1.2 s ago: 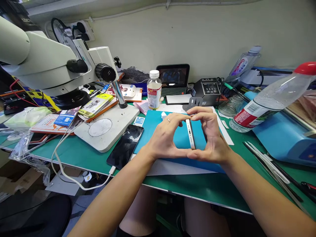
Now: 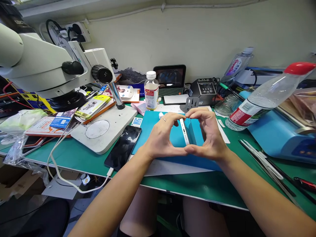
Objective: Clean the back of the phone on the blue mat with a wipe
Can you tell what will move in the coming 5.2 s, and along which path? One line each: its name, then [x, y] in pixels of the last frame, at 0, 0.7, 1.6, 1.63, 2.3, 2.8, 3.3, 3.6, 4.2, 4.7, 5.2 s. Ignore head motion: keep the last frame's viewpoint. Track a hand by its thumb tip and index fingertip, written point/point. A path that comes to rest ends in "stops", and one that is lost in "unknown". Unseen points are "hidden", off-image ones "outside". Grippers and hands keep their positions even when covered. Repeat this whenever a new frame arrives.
silver-edged phone with black screen: [185, 132] [177, 126] [186, 143] stops
clear screen protector with black border: [192, 132] [202, 129] [200, 123] stops
white wipe: [161, 115] hidden [172, 122] [171, 122] [168, 141] [174, 137] [173, 142] [171, 141] [160, 145] [167, 149] [167, 138]
left hand: [195, 147]/[188, 120] [186, 137]/[181, 115] [172, 121]/[171, 116] [171, 121]/[170, 118] [167, 146]/[166, 150] [194, 158]/[183, 137] [197, 171]/[180, 143] [199, 165]/[178, 139] [182, 167]/[166, 144] [197, 173]/[175, 146] [185, 155]/[173, 139]
right hand: [182, 149]/[192, 118] [210, 125]/[218, 104] [242, 100]/[226, 104] [242, 100]/[226, 104] [236, 100]/[224, 101] [242, 102]/[223, 100] [243, 103]/[223, 101] [241, 102]/[222, 101] [240, 102]/[221, 100] [243, 103]/[222, 102] [244, 103]/[224, 102]

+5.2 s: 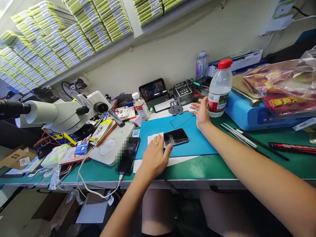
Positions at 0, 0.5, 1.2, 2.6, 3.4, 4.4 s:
white wipe: [156, 140] [157, 140] [171, 139] [178, 139] [158, 144] [148, 145]
left hand: [171, 149]/[164, 140] [180, 149]/[166, 137] [199, 151]/[180, 137] [200, 158]/[186, 138] [187, 160]/[166, 141] [168, 150]/[158, 138]
right hand: [206, 97]/[197, 99] [197, 98]/[192, 102] [194, 101]/[190, 107] [194, 104]/[190, 111] [189, 104]/[188, 107] [189, 103]/[186, 107]

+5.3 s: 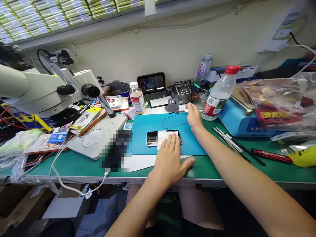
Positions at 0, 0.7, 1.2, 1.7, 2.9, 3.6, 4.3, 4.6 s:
white wipe: [167, 138] [149, 142] [149, 141] [153, 141] [175, 135] [174, 132] [175, 132] [153, 138]
left hand: [196, 155]/[180, 135] [170, 159]/[157, 140] [159, 155]/[158, 143] [159, 154]/[160, 143] [201, 150]/[182, 133] [201, 149]/[181, 131] [203, 152]/[181, 131] [173, 156]/[160, 137]

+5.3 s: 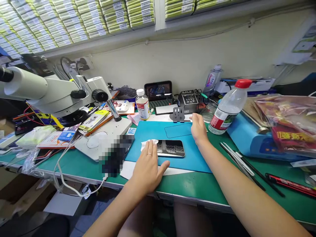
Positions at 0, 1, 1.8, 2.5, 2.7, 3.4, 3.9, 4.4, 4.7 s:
white wipe: [149, 145] [149, 151] [163, 142] [157, 146] [173, 146] [177, 145] [150, 143] [148, 142] [146, 145]
left hand: [168, 160]/[155, 143] [167, 167]/[154, 148] [188, 159]/[170, 140] [180, 161]/[165, 143] [200, 165]/[180, 144] [210, 166]/[185, 143] [169, 156]/[156, 140] [166, 156]/[157, 140] [157, 159]/[152, 144]
right hand: [194, 113]/[190, 115] [195, 112]/[190, 114] [196, 112]/[191, 114] [195, 114]/[189, 116] [195, 114]/[189, 116] [197, 112]/[190, 114] [189, 115]/[186, 117] [168, 134]/[168, 129] [178, 158]/[172, 139]

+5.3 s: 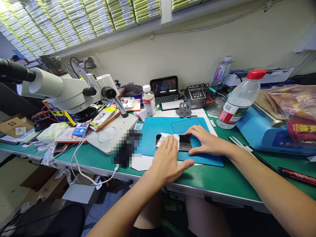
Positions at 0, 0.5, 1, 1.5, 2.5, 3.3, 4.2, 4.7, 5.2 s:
white wipe: [168, 140] [153, 144] [161, 143] [189, 142] [169, 136] [156, 137] [179, 145] [157, 141] [157, 137]
left hand: [194, 159]/[177, 138] [166, 163]/[160, 145] [172, 158]/[169, 144] [199, 153]/[196, 145] [174, 146]/[174, 138] [168, 153]/[164, 138] [200, 166]/[190, 146] [174, 152]/[165, 138] [173, 152]/[164, 138]

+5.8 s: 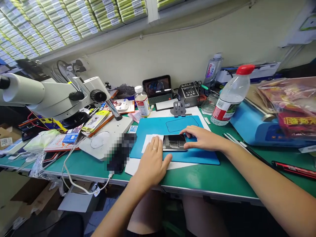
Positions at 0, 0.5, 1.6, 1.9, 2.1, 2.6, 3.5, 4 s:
white wipe: [153, 142] [166, 139] [178, 144] [177, 138] [160, 139] [151, 139] [149, 145] [153, 136]
left hand: [171, 153]/[162, 138] [186, 155]/[174, 138] [203, 162]/[186, 140] [199, 156]/[185, 138] [179, 157]/[169, 139] [169, 151]/[158, 135] [173, 161]/[159, 142] [173, 142]/[165, 134]
right hand: [182, 147]/[180, 136] [184, 133]/[180, 132] [187, 148]/[179, 132] [185, 143]/[179, 134] [186, 151]/[179, 135] [185, 151]/[179, 136] [185, 146]/[180, 135] [181, 132]/[176, 119]

